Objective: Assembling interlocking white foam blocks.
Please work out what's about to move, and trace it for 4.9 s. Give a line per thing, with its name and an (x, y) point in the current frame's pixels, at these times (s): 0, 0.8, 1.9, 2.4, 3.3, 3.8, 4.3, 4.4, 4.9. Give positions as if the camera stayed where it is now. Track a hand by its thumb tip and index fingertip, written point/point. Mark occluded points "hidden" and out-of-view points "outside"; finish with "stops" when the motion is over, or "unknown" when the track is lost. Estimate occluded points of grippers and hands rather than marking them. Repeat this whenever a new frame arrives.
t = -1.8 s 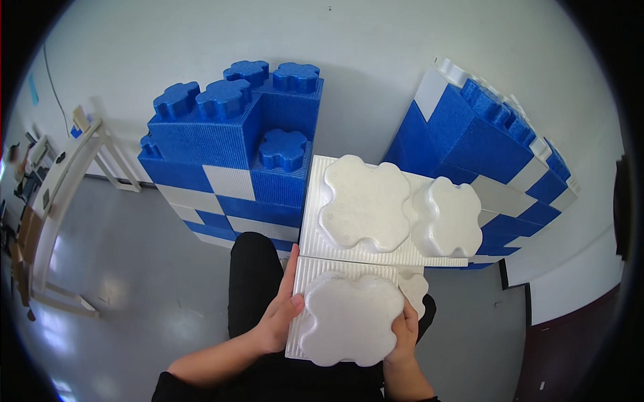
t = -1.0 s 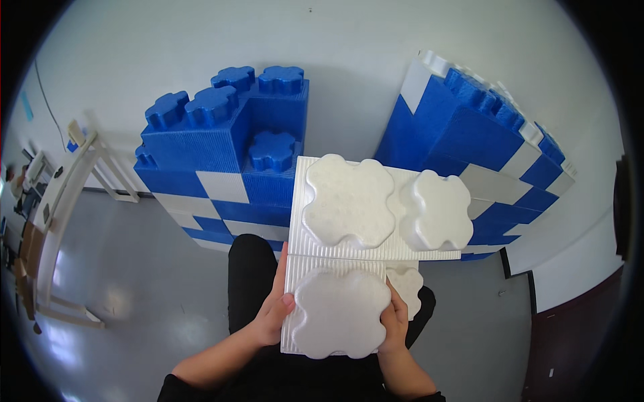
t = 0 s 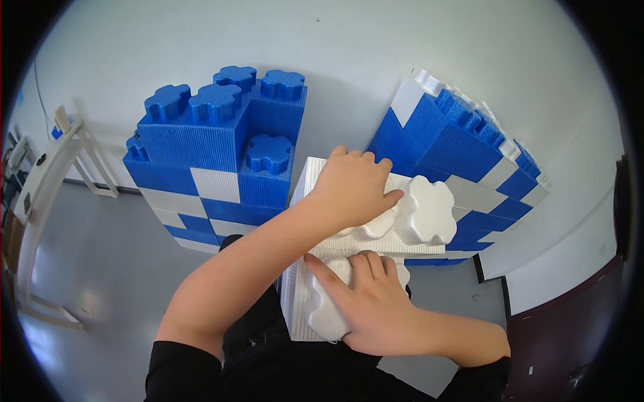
small white single-stud foam block: (327, 298) (416, 302) (400, 296) stops
right hand: (354, 317)/(314, 257) (434, 331)/(450, 257) (425, 316)/(422, 256) (415, 318)/(423, 263) stops

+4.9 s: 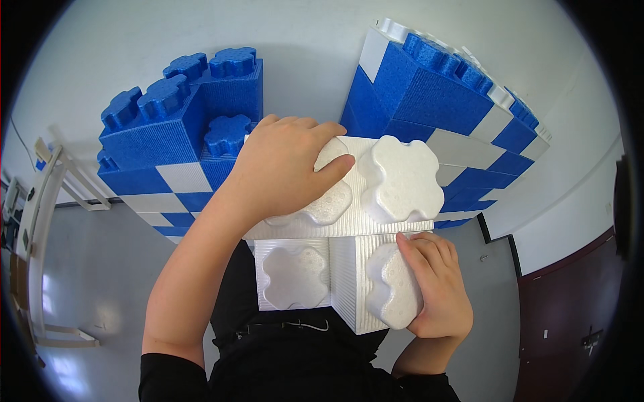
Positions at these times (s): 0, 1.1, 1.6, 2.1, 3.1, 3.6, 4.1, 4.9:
small white single-stud foam block: (379, 283) (396, 247) (396, 282) (394, 315) (382, 280) (386, 280) (399, 326) (299, 298)
left hand: (341, 160)/(332, 136) (375, 398)/(370, 381) (380, 394)/(377, 386) (399, 254)/(390, 244) (266, 160)/(299, 150) (274, 156)/(308, 150) (276, 146)/(308, 141) (288, 141)/(314, 142)
right hand: (399, 305)/(400, 240) (404, 300)/(403, 241) (406, 300)/(406, 238) (404, 293)/(427, 230) (421, 298)/(395, 239) (417, 308)/(383, 270) (429, 360)/(458, 280) (330, 349)/(290, 256)

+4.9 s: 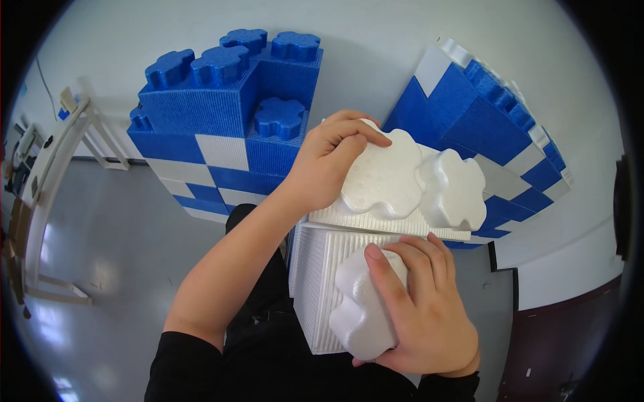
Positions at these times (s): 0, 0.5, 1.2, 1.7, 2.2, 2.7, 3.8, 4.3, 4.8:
small white single-stud foam block: (352, 294) (348, 290) (339, 286) (355, 293) (350, 290) stops
left hand: (362, 139)/(384, 145) (358, 141)/(385, 145) (360, 144)/(383, 146) (334, 167)/(361, 157) (338, 340)/(343, 273) (334, 337)/(342, 279) (335, 336)/(311, 244) (337, 335)/(304, 264) (339, 334)/(305, 266)
right hand: (364, 347)/(360, 252) (350, 346)/(349, 246) (336, 328)/(332, 243) (380, 322)/(390, 280) (395, 262)/(393, 264) stops

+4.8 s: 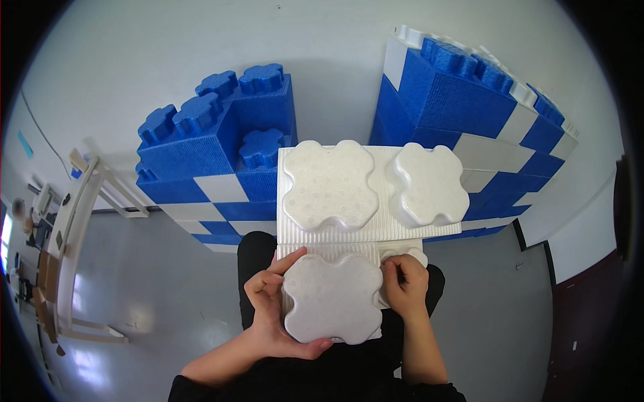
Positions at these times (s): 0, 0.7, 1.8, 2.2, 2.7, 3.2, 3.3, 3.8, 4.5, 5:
small white single-stud foam block: (331, 295) (329, 295) (327, 295) (328, 295) (319, 296) (295, 291) (291, 292) (288, 296) (271, 298) (405, 305)
left hand: (330, 340)/(281, 277) (331, 341)/(297, 288) (334, 343)/(285, 282) (335, 343)/(285, 281) (336, 350)/(293, 275) (280, 288)/(284, 263) (290, 268)/(287, 235) (297, 257)/(305, 231) (296, 258)/(304, 232) (325, 272)/(297, 231)
right hand: (387, 264)/(387, 265) (387, 263)/(388, 265) (389, 263)/(389, 264) (389, 263)/(389, 265) (395, 290)/(401, 266) (341, 328)/(297, 251) (350, 320)/(299, 248) (359, 323)/(313, 257) (358, 338)/(310, 266) (454, 333)/(466, 242)

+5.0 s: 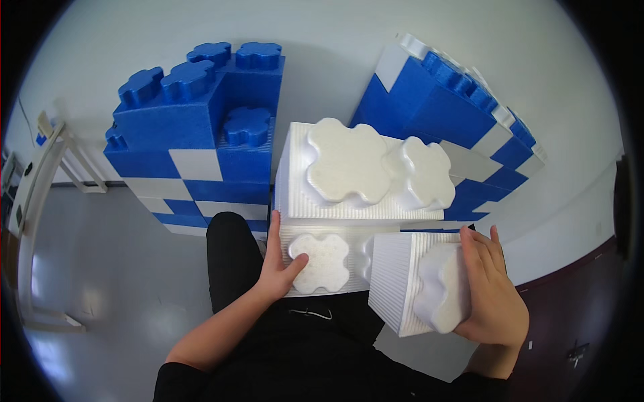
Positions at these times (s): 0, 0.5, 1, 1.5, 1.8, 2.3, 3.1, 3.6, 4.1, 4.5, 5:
small white single-stud foam block: (423, 282) (410, 272) (407, 273) (394, 264) (402, 268) (388, 261) stops
left hand: (305, 258)/(276, 215) (302, 263)/(270, 220) (303, 265)/(271, 222) (300, 259)/(267, 222) (299, 265)/(269, 226) (298, 261)/(270, 222) (361, 192)/(361, 138) (372, 174)/(354, 131) (363, 191)/(363, 134) (360, 187)/(361, 134) (359, 186)/(362, 133)
right hand: (440, 314)/(458, 233) (430, 300)/(437, 222) (426, 295)/(429, 225) (419, 285)/(419, 218) (421, 293)/(425, 226) (401, 234)/(411, 191) (395, 245)/(407, 200) (387, 232)/(396, 188) stops

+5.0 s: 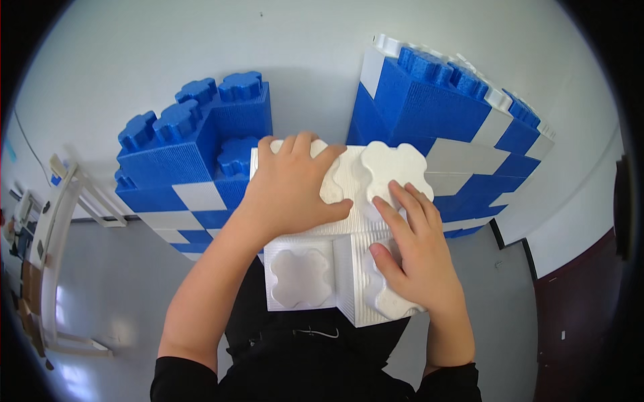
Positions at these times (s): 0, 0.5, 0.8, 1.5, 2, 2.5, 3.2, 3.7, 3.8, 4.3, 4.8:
small white single-stud foam block: (378, 277) (378, 277) (378, 277) (379, 280) (422, 305) (301, 303) (294, 300) (325, 318) (343, 317) (391, 293) (396, 285)
left hand: (341, 204)/(338, 149) (341, 205)/(339, 152) (342, 205)/(340, 151) (357, 193)/(341, 153) (368, 184)/(348, 152) (352, 170)/(338, 153) (357, 172)/(337, 163) (356, 168)/(336, 162) (358, 167)/(339, 160) (357, 168)/(338, 157) (352, 168)/(334, 156)

